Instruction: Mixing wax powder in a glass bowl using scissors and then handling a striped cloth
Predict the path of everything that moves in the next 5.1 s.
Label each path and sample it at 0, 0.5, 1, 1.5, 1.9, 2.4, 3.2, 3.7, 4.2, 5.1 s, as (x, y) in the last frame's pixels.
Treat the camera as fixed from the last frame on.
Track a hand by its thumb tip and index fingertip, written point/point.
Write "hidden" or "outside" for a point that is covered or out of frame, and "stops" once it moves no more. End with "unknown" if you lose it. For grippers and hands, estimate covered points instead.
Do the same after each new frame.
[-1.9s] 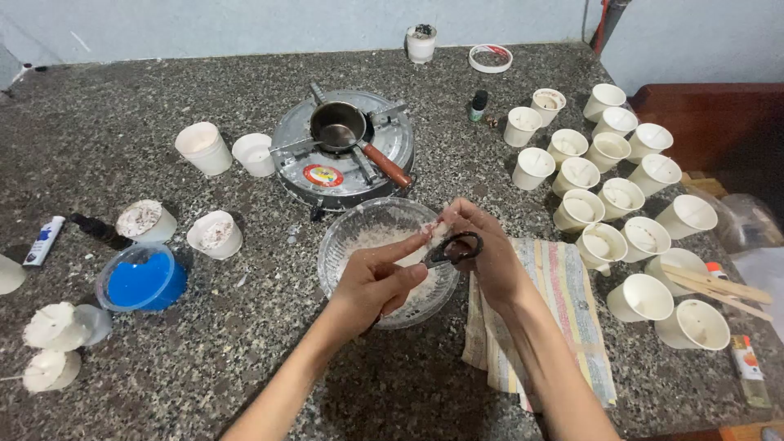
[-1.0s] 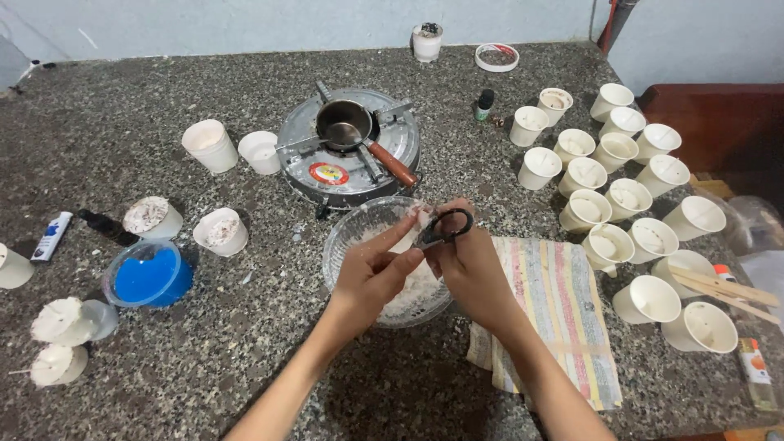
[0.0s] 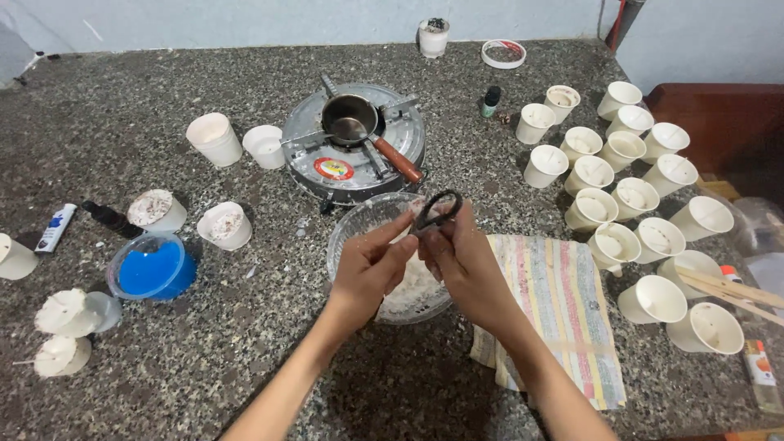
black-handled scissors: (415, 229) (417, 232) (424, 236) (425, 239) (409, 224) (414, 227) (428, 248) (433, 250) (438, 252) (434, 239)
small white wax piece: (426, 213) (417, 211) (428, 212) (431, 211) (433, 220) (437, 219) (442, 211) (446, 217) stops
left hand: (410, 242)/(416, 211) (410, 243)/(417, 211) (418, 247)/(425, 207) (420, 247)/(431, 210) (398, 230)/(423, 212) (402, 234)/(424, 214) (424, 255)/(433, 214) (429, 255)/(437, 218) (436, 262)/(440, 216) (419, 251)/(440, 235)
right hand: (434, 227)/(425, 228) (434, 233)/(426, 233) (435, 235)/(442, 226) (451, 232)/(447, 227) (442, 226)/(443, 224) (442, 220)/(445, 224) (450, 221)/(440, 210) (453, 209)/(439, 229) (457, 215)/(440, 241) (467, 215)/(442, 228)

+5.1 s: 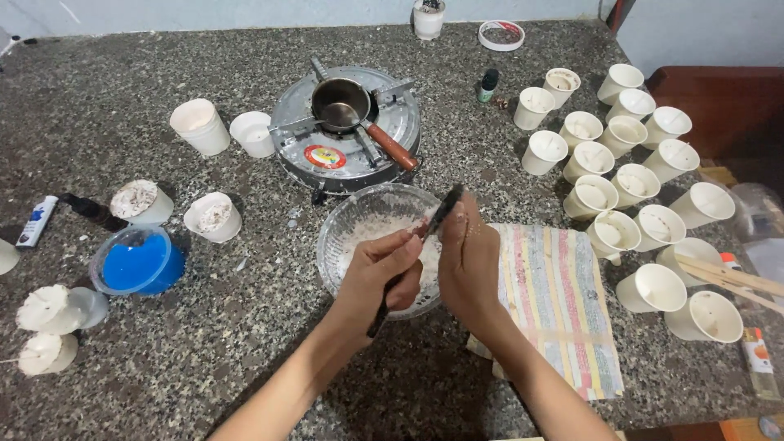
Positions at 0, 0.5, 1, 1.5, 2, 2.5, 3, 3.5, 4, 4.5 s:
black-handled scissors: (429, 229) (438, 243) (428, 228) (436, 238) (417, 222) (429, 231) (419, 220) (406, 212) (395, 203) (399, 222)
left hand: (414, 242)/(435, 226) (432, 254)/(442, 221) (415, 238)/(440, 228) (431, 243)/(443, 220) (410, 226)/(400, 262) (422, 238)/(433, 216) (406, 230)/(433, 224) (395, 227)/(420, 209) (391, 220)/(418, 212) (398, 240)/(392, 200)
right hand: (463, 205)/(437, 217) (468, 202)/(440, 238) (472, 208)/(434, 203) (469, 199)/(435, 230) (445, 205)/(436, 234) (453, 206)/(432, 231) (444, 207)/(433, 226) (442, 188)/(441, 230) (448, 175)/(435, 217) (459, 171)/(436, 212)

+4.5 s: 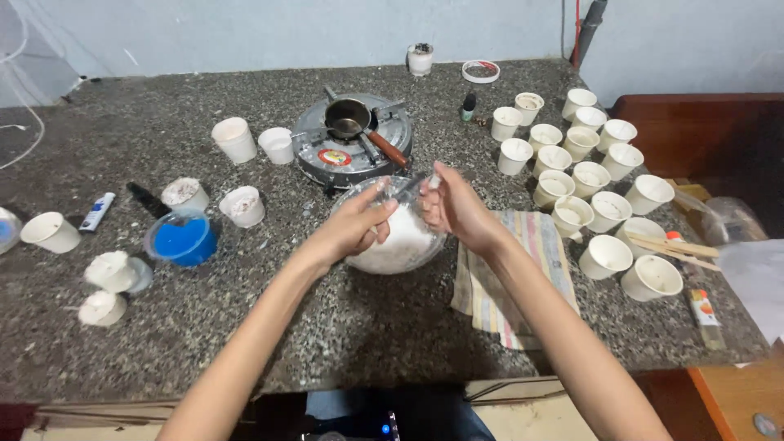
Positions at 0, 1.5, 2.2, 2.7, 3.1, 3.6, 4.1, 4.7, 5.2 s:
black-handled scissors: (394, 196) (399, 219) (353, 233) (312, 237) (309, 238) (369, 225) (385, 210) (399, 202) (402, 197)
small white wax piece: (434, 181) hidden hidden hidden hidden hidden (413, 203) (403, 187) (414, 178)
left hand: (393, 204)/(390, 184) (400, 238)/(401, 211) (381, 208)/(393, 209) (344, 209)/(345, 221) (339, 215)/(337, 226) (377, 197)/(385, 216) (388, 218)/(386, 191) (395, 212)/(399, 181) (396, 207)/(407, 181)
right hand: (439, 159)/(423, 192) (429, 171)/(433, 189) (434, 171)/(431, 196) (440, 182)/(435, 205) (441, 183)/(436, 208) (411, 196)/(410, 210) (414, 195)/(412, 202) (410, 188)/(412, 194) (415, 170)/(422, 195)

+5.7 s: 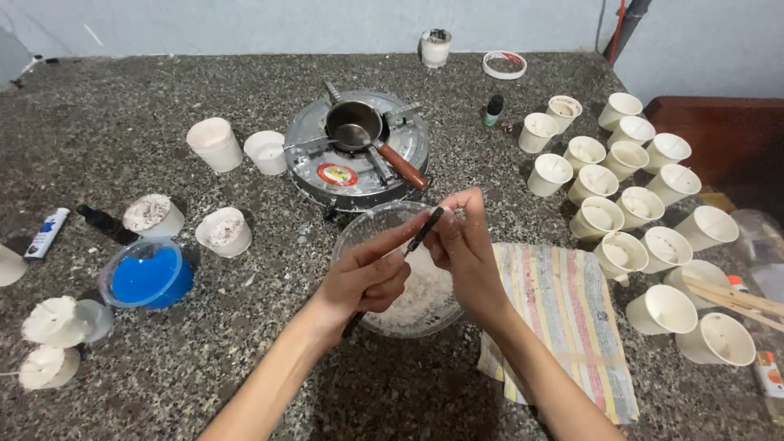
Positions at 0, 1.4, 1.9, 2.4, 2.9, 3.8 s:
black-handled scissors: (409, 246) (413, 250) (411, 250) (416, 258) (421, 264) (417, 257)
small white wax piece: (447, 214) (439, 236) (437, 230) (436, 217) stops
left hand: (398, 253)/(427, 220) (403, 257)/(427, 226) (400, 254)/(426, 227) (408, 264)/(424, 225) (413, 274)/(430, 233) (412, 264)/(426, 223)
right hand: (449, 211)/(444, 215) (451, 235)/(441, 233) (445, 234)/(440, 239) (444, 218)/(438, 216) (455, 208)/(451, 221) (447, 225)/(451, 218)

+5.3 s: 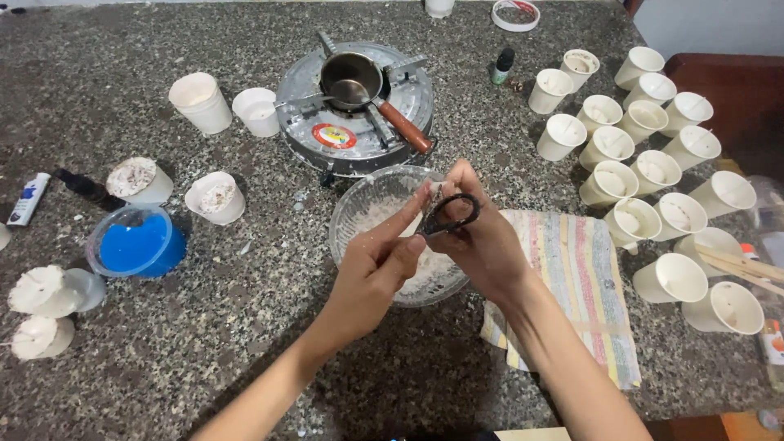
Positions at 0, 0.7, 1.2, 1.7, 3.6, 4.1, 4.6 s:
black-handled scissors: (424, 229) (425, 239) (425, 234) (424, 233) (416, 216) (416, 213) (404, 212)
left hand: (415, 237)/(425, 187) (418, 242)/(439, 196) (422, 243)/(437, 196) (419, 240)/(430, 195) (406, 217)/(435, 201) (403, 214)/(432, 199) (396, 209)/(431, 195)
right hand: (441, 187)/(449, 197) (463, 184)/(443, 184) (459, 182)/(459, 198) (446, 189)/(446, 195) unknown

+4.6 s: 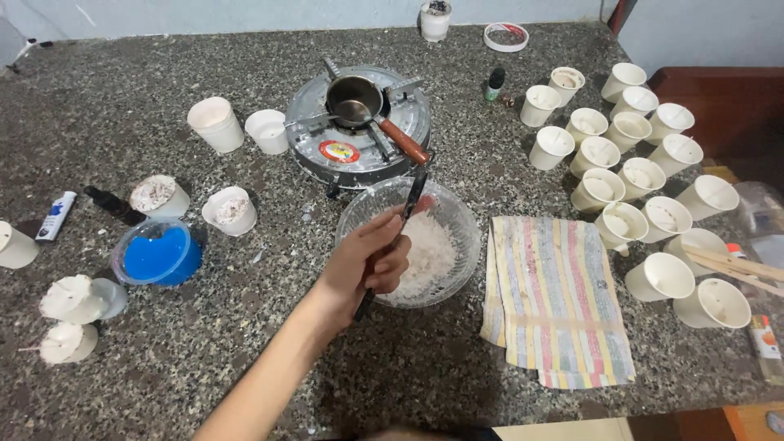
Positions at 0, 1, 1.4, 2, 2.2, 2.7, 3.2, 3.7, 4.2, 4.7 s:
black-handled scissors: (404, 218) (411, 226) (420, 235) (415, 230) (413, 223) (415, 232) (405, 221) (417, 231) (405, 224) (401, 217)
left hand: (396, 215)/(428, 203) (412, 234)/(418, 196) (422, 245)/(426, 197) (414, 239)/(419, 200) (407, 234)/(416, 198) (411, 241)/(416, 205) (399, 226)/(399, 236) (409, 239)/(419, 204) (397, 230)/(416, 210) (392, 223)/(403, 219)

